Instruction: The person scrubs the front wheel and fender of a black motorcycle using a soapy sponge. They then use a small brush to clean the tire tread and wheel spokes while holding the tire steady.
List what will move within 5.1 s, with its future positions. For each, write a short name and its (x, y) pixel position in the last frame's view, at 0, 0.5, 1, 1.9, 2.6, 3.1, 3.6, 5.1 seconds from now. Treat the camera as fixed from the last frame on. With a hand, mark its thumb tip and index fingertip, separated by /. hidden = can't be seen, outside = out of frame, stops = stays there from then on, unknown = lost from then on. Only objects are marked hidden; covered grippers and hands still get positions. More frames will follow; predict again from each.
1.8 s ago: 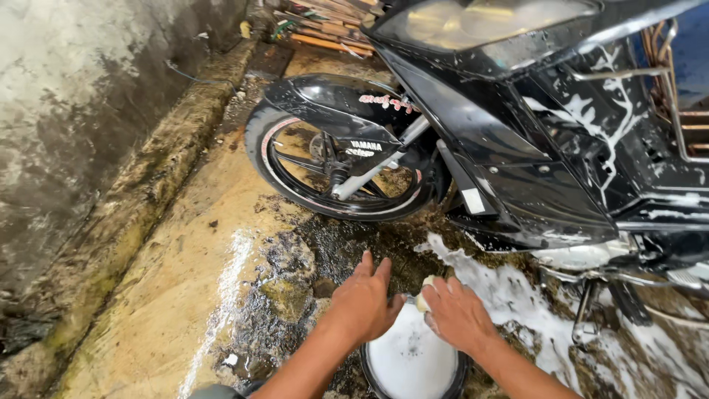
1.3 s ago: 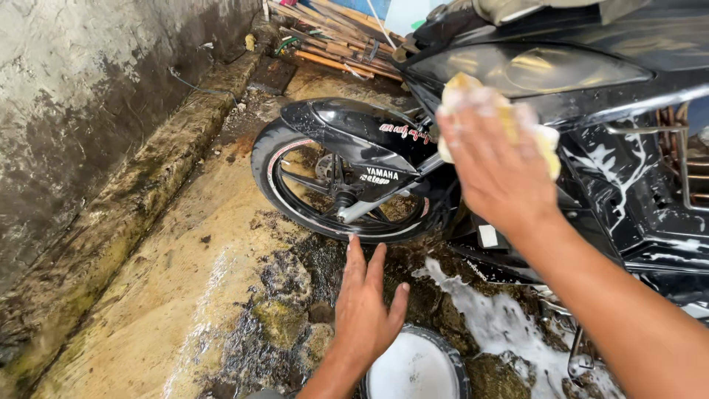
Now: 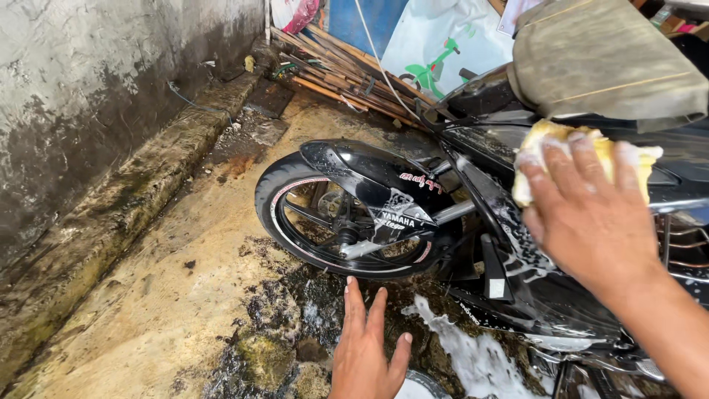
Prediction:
yellow soapy sponge: (585, 163) (568, 170) (595, 160) (568, 138) (575, 143) (524, 126) (665, 131) outside
left hand: (407, 334)/(381, 290) (396, 323)/(370, 282) (408, 328)/(383, 286) (424, 338)/(402, 294) (426, 342)/(403, 296) (420, 343)/(397, 298) (422, 342)/(396, 297) (416, 342)/(391, 297)
right hand: (521, 209)/(525, 158) (526, 190)/(514, 152) (568, 204)/(556, 160) (529, 167)/(539, 125) (520, 179)/(545, 122) (493, 158)/(506, 115) (646, 166)/(643, 121) outside

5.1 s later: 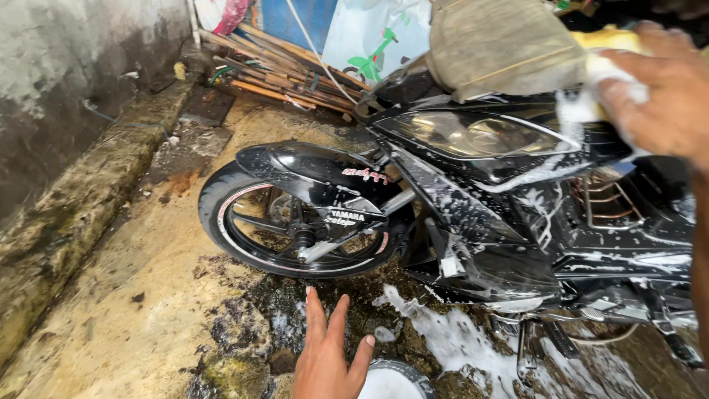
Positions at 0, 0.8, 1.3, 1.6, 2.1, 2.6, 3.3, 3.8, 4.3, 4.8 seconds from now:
yellow soapy sponge: (612, 69) (591, 89) (593, 86) (587, 74) (401, 142) (450, 183) (500, 262) (480, 236) (436, 208) (442, 215)
left hand: (374, 335)/(347, 295) (379, 324)/(352, 290) (364, 308)/(341, 282) (368, 314)/(347, 286) (361, 319)/(332, 290) (332, 300)/(308, 270) (347, 316)/(325, 282) (371, 325)/(349, 288) (368, 332)/(345, 297) (367, 345)/(340, 308)
right hand: (604, 83)/(598, 56) (560, 111)/(591, 45) (557, 125)/(561, 74) (553, 105)/(558, 55) (379, 182)/(367, 142) (429, 221)/(416, 189) (474, 285)/(468, 268) (448, 257)/(456, 239) (406, 230)/(394, 191) (415, 240)/(406, 199)

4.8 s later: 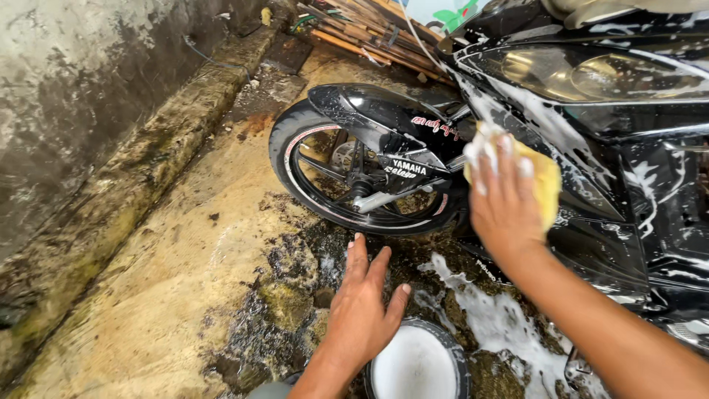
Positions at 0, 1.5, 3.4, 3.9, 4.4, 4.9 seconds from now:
yellow soapy sponge: (514, 177) (574, 224) (502, 18) (508, 18) (477, 52) (510, 42)
left hand: (407, 287)/(386, 249) (365, 350)/(376, 324) (338, 220)/(338, 194) (309, 201)/(309, 176) (307, 183)/(297, 156) (309, 184)/(299, 156)
right hand: (477, 200)/(475, 155) (527, 235)/(549, 226) (463, 17)/(478, 18) (455, 70)/(475, 28) (442, 78)/(446, 59) (459, 72)/(475, 39)

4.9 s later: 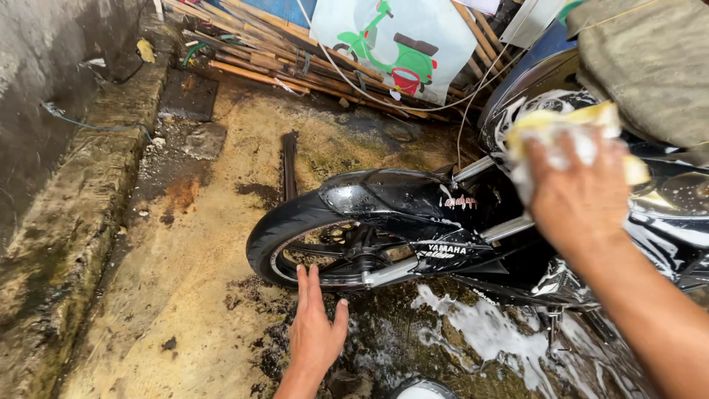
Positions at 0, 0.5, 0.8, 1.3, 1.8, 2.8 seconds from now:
yellow soapy sponge: (574, 146) (608, 153) (536, 114) (606, 148) (584, 144) (553, 152)
left hand: (345, 300)/(313, 263) (352, 300)/(321, 263) (343, 296)/(310, 259) (314, 280)/(281, 244) (315, 271)/(285, 235) (318, 271)/(290, 236)
right hand: (513, 169)/(525, 136) (560, 156)/(569, 133) (485, 119)/(493, 111) (559, 158)/(566, 127) (522, 170)/(547, 130) (502, 166)/(524, 137)

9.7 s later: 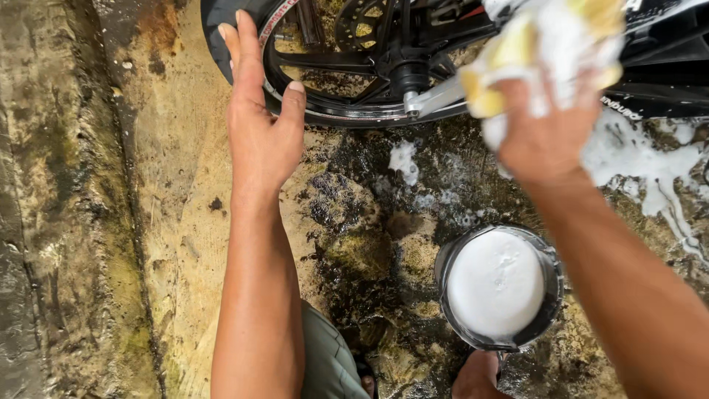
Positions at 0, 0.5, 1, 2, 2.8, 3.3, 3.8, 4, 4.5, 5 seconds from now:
yellow soapy sponge: (545, 58) (684, 43) (540, 54) (449, 87) (455, 93) (517, 128) (571, 109) (593, 67) (593, 3) outside
black motorcycle front wheel: (401, 58) (401, 58) (401, 58) (401, 58) (401, 58) (401, 58) (401, 58) (401, 58) (417, 35) (421, 21)
left hand: (292, 85)/(240, 18) (292, 83)/(235, 16) (289, 78)/(247, 22) (277, 93)/(258, 55) (284, 90)/(260, 47) (292, 84)/(235, 24) (295, 70)/outside (300, 38)/outside outside outside
right hand: (516, 86)/(533, 65) (662, 60)/(675, 37) (491, 69)/(491, 65) (442, 116)/(428, 97) (448, 111)/(430, 111) (507, 152)/(516, 140) (550, 127)/(570, 137) (565, 96)/(577, 101) (553, 51)/(564, 46) outside

